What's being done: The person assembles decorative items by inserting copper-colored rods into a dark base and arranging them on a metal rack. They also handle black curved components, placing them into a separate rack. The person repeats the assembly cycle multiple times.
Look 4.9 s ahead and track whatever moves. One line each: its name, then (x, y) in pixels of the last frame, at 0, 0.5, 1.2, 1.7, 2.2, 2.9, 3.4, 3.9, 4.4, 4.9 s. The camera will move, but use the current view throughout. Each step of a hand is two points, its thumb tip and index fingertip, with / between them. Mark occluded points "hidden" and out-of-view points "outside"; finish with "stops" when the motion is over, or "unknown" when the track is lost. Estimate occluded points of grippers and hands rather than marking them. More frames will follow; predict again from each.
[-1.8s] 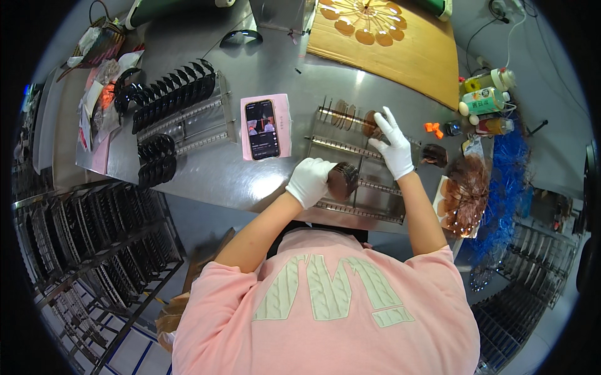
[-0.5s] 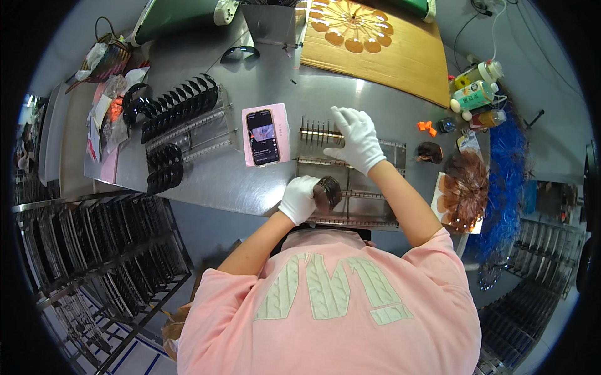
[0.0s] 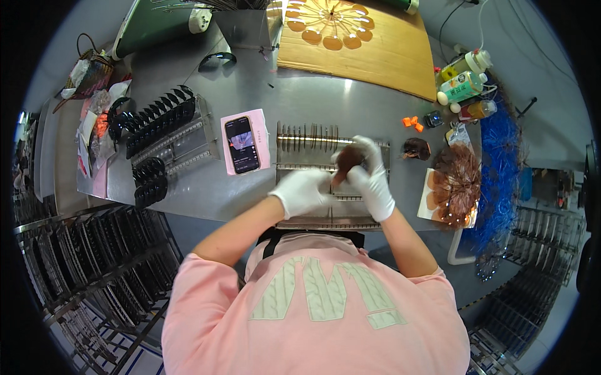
stack of brown lenses: (348, 161) (343, 139) (369, 139) stops
spoked wheel of brown lenses: (329, 19) (329, 19) (329, 19) (326, 15) (358, 52) (414, 192) (397, 175) (351, 172) (401, 182) (392, 180)
left hand: (330, 203)/(331, 182) (311, 155)/(327, 117) (328, 162)/(349, 118) (368, 166)/(391, 143) (308, 153)/(299, 120) (419, 191)/(434, 139) (402, 190)/(414, 131) (366, 187)/(365, 106) (400, 181)/(402, 133) (408, 209)/(417, 147)
right hand: (345, 168)/(349, 139) (338, 151)/(330, 137) (386, 175)/(381, 139) (343, 55)/(340, 43) (378, 67)/(380, 60) (413, 194)/(438, 157) (448, 174)/(448, 162) (493, 173)/(489, 175) (412, 186)/(412, 184) (402, 175)/(399, 169)

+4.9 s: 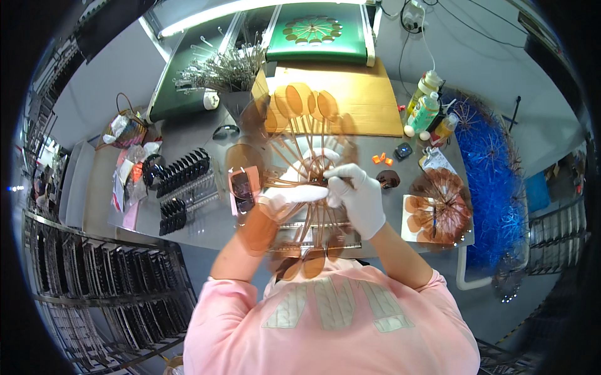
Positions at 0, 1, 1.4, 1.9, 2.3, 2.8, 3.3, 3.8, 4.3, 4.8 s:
spoked wheel of brown lenses: (315, 181) (312, 163) (314, 159) (297, 129) (291, 124) (281, 126) (281, 132) (284, 202) (312, 160) (325, 197)
stack of brown lenses: hidden (317, 214) (317, 210) (321, 195) (314, 188) (316, 177) (312, 161) (342, 212) (355, 222) (332, 236)
left hand: (324, 196)/(334, 157) (327, 179)/(348, 164) (327, 171)/(350, 153) (327, 157)/(323, 118) (329, 147)/(310, 112) (317, 138)/(304, 107) (313, 135)/(304, 113) (328, 168)/(370, 170) (325, 144)/(394, 133) (351, 179)/(406, 176)
right hand: (333, 182)/(330, 179) (310, 226)/(315, 214) (308, 221)/(312, 205) (307, 204)/(306, 187) (302, 192)/(302, 176) (304, 183)/(306, 166) (297, 171)/(299, 152) (340, 218)/(325, 216) (347, 219)/(345, 198) (322, 233)/(307, 233)

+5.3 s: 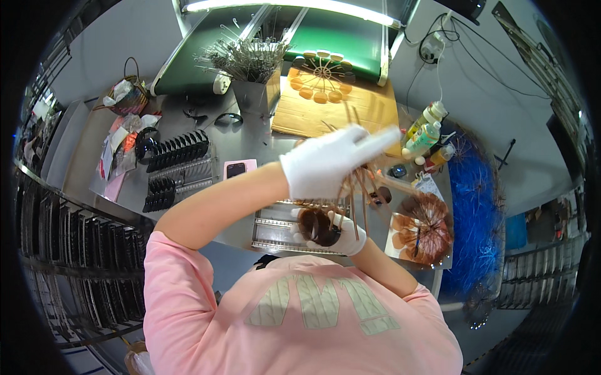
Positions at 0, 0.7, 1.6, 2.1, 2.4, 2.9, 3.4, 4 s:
spoked wheel of brown lenses: (357, 167) (355, 186) (287, 72) hidden hidden hidden hidden hidden
stack of brown lenses: (318, 227) (315, 223) (367, 217) (376, 242) (311, 244) (243, 228) stops
left hand: (346, 177)/(393, 132) (350, 195)/(379, 151) (323, 71)/(329, 42) (370, 259)/(382, 253) (307, 265)/(311, 251) (252, 235)/(260, 244) (256, 234)/(264, 238) (256, 231)/(263, 238)
right hand: (321, 216)/(302, 210) (301, 220)/(303, 197) (352, 223)/(364, 199) (372, 250)/(374, 227) (315, 263)/(313, 222) (275, 210)/(280, 190) (274, 214)/(267, 198) (278, 210)/(274, 192)

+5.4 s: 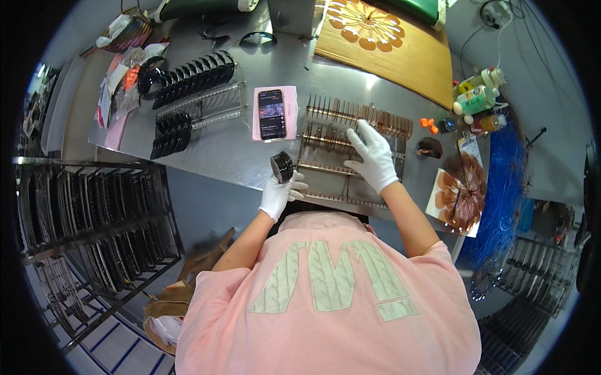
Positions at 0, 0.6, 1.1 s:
stack of brown lenses: (282, 167) (393, 155) (362, 150)
left hand: (295, 173)/(301, 178) (338, 180)/(347, 153) (316, 73)/(325, 48)
right hand: (352, 161)/(354, 130) (384, 163)/(393, 141) (356, 163)/(353, 148)

